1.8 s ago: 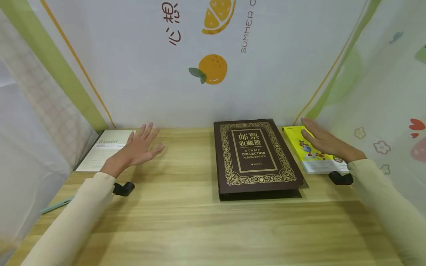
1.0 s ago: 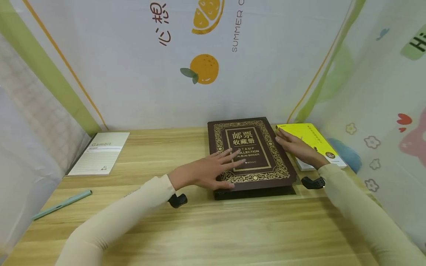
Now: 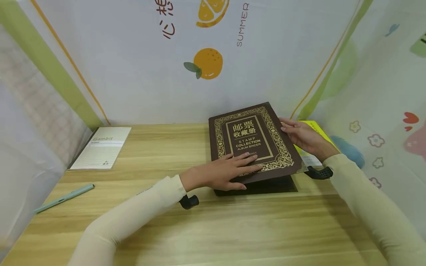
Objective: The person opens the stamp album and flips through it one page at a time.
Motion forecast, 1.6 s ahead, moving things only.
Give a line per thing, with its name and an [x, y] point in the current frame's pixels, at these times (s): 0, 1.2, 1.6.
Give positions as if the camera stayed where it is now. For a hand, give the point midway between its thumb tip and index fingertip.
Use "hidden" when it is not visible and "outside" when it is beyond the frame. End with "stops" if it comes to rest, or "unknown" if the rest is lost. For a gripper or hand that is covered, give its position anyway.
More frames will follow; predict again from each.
brown stamp album: [252, 148] [240, 149] [237, 150]
right hand: [280, 121] [243, 86] [238, 86]

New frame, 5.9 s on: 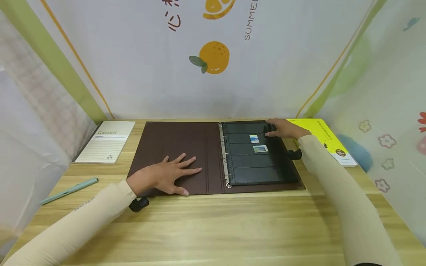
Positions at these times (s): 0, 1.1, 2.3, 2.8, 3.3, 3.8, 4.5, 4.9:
right hand: [267, 128] [266, 119] unknown

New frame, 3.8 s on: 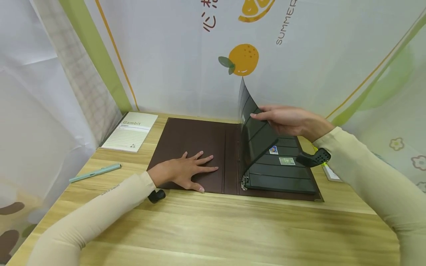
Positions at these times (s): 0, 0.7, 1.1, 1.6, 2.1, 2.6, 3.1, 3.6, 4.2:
right hand: [255, 109] [239, 111] [235, 110] [266, 142] [284, 179] [284, 181] [290, 138] [287, 134] [286, 133]

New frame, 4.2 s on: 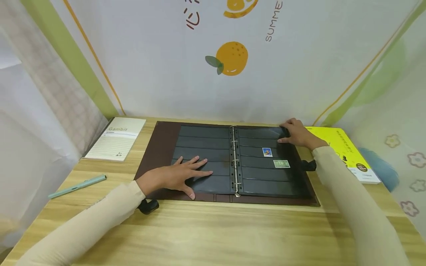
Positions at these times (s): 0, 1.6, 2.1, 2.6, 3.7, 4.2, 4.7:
right hand: [280, 133] [292, 137] [300, 150] [301, 130] [265, 113] [259, 111] [242, 107]

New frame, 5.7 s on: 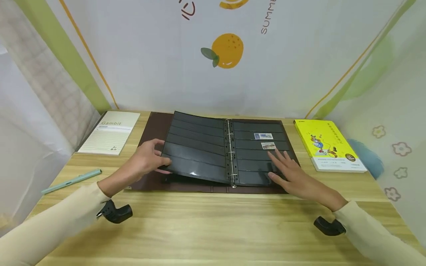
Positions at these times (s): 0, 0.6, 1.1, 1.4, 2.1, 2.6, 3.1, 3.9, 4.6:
left hand: [167, 151] [168, 164] [205, 168] [210, 176] stops

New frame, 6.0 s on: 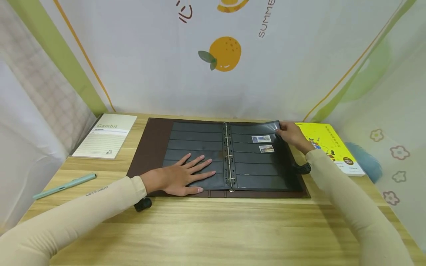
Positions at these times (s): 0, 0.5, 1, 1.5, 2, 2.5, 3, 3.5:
right hand: [275, 129] [276, 126] [286, 128] [295, 144] [288, 118] [264, 104] [257, 105] unknown

